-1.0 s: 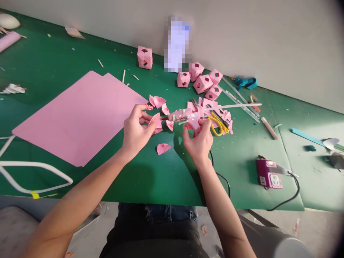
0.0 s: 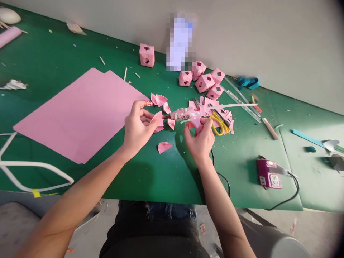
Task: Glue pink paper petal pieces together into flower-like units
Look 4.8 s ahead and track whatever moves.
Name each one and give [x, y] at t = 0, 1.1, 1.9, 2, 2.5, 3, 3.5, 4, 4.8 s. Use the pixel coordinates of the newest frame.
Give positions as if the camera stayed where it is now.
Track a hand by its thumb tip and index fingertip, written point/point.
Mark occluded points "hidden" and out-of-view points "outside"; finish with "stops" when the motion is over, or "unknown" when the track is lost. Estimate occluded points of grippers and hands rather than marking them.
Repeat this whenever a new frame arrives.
pink hot glue gun: [191, 115] [192, 115] [192, 116] [192, 116] [195, 114] [197, 114] [201, 116] stops
pink paper petal: [158, 120] [158, 120] [157, 120] [158, 120] [160, 122] [162, 122] [167, 127] [169, 131] [172, 129]
left hand: [159, 119]/[150, 108] [156, 121]/[150, 107] [159, 119]/[150, 107] [159, 119]/[151, 107] [159, 123]/[153, 109] [163, 121]/[155, 109] [169, 125]/[161, 112] [173, 128]/[165, 115] [172, 130]/[168, 116]
right hand: [188, 125]/[197, 122] [189, 127]/[198, 122] [189, 127]/[196, 121] [189, 127]/[197, 121] [191, 123]/[200, 119] [192, 119]/[199, 117] [184, 121]/[184, 123] [174, 130]/[173, 132] [175, 127]/[177, 134]

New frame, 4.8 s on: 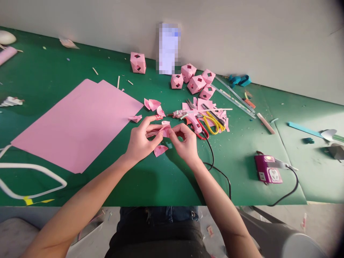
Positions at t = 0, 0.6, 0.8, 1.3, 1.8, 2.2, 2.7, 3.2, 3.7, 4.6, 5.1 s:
left hand: [166, 133]/[162, 120] [163, 125]/[158, 118] [167, 127]/[159, 119] [169, 132]/[163, 123] [168, 130]/[162, 123] [168, 130]/[162, 123] [169, 131]/[162, 123] [167, 128]/[161, 121] [165, 125]/[158, 119] [170, 134]/[161, 123] [170, 131]/[163, 121]
right hand: [169, 130]/[171, 136] [173, 124]/[169, 134] [168, 128]/[169, 135] [171, 130]/[173, 138] [170, 132]/[175, 140] [169, 131]/[173, 139] [169, 131]/[171, 138] [172, 129]/[169, 135] [171, 127]/[171, 132] [167, 131]/[171, 137] [174, 130]/[170, 131]

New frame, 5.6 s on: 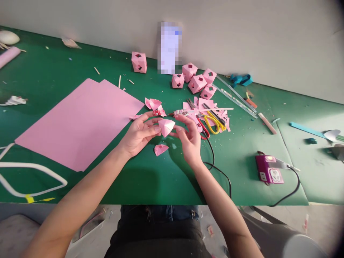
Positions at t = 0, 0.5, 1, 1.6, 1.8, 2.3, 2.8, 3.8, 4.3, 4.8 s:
pink paper petal: [166, 127] [168, 128] [148, 108] [138, 107] [139, 112] [139, 107] [144, 114] [158, 130] [163, 135] [162, 137]
pink paper petal: [155, 103] [155, 103] [155, 103] [155, 103] [155, 103] [155, 103] [155, 103] [168, 121] [174, 127] [173, 128]
left hand: [163, 128]/[159, 114] [158, 118]/[157, 115] [144, 109]/[136, 104] [140, 109]/[136, 98] [146, 113]/[145, 106] [136, 107]/[135, 102] [147, 107]/[141, 97] [156, 122]/[155, 113] [161, 130]/[157, 118] [162, 132]/[157, 119]
right hand: [178, 126]/[175, 118] [173, 128]/[174, 135] [171, 126]/[166, 126] [171, 129]/[169, 127] [165, 131]/[166, 126] [168, 131]/[165, 127] [162, 105]/[160, 101] [175, 119]/[170, 114] [177, 127]/[178, 121] [175, 129]/[179, 124]

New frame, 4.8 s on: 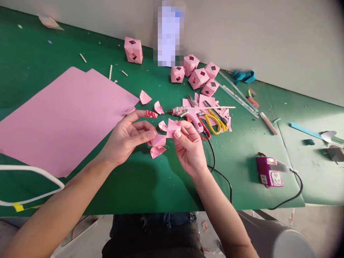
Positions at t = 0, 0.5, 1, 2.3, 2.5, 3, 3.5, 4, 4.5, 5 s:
pink paper petal: [159, 140] [159, 139] [158, 139] [161, 136] [161, 140] [156, 134] [157, 131] [161, 140] stops
left hand: [159, 133]/[153, 118] [158, 134]/[149, 117] [160, 134]/[148, 117] [163, 144]/[154, 116] [165, 147]/[161, 117] [164, 141]/[156, 116] [163, 137]/[153, 110] [163, 146]/[159, 117] [162, 141]/[158, 118] [163, 143]/[161, 120]
right hand: [174, 131]/[179, 124] [174, 128]/[176, 125] [171, 130]/[173, 128] [180, 124]/[182, 122] [177, 125]/[181, 123] [174, 127]/[177, 122] [177, 126]/[180, 119] [176, 127]/[178, 122] [171, 131]/[172, 125] [169, 132]/[170, 127]

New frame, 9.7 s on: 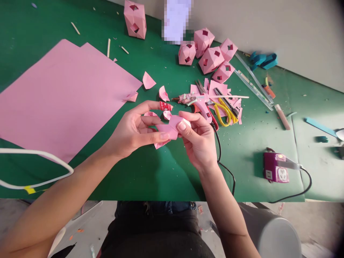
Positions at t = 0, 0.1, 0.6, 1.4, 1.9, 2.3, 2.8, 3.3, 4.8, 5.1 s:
pink paper petal: [167, 131] [167, 131] [166, 131] [166, 133] [164, 117] [158, 116] [165, 121] [118, 92] [167, 124] [162, 118]
pink paper petal: [176, 123] [176, 123] [177, 121] [176, 124] [179, 117] [173, 116] [174, 120] [133, 88] [178, 113] [173, 105]
pink paper petal: [148, 81] [148, 81] [148, 81] [148, 81] [148, 81] [148, 81] [148, 81] [148, 81] [185, 129] [183, 124]
left hand: [171, 137]/[168, 110] [171, 137]/[168, 111] [171, 138]/[170, 113] [173, 137]/[170, 113] [168, 130]/[157, 92] [171, 127]/[161, 102] [170, 130]/[170, 114] [144, 99]/[120, 75] [169, 130]/[160, 100] [164, 124]/[154, 98]
right hand: [177, 123]/[179, 116] [177, 122]/[179, 117] [176, 123]/[179, 116] [181, 117]/[179, 118] [183, 117]/[184, 103] [173, 120]/[176, 109] [173, 112]/[174, 124] [152, 86]/[153, 83] [192, 130]/[192, 132] [193, 124]/[183, 127]

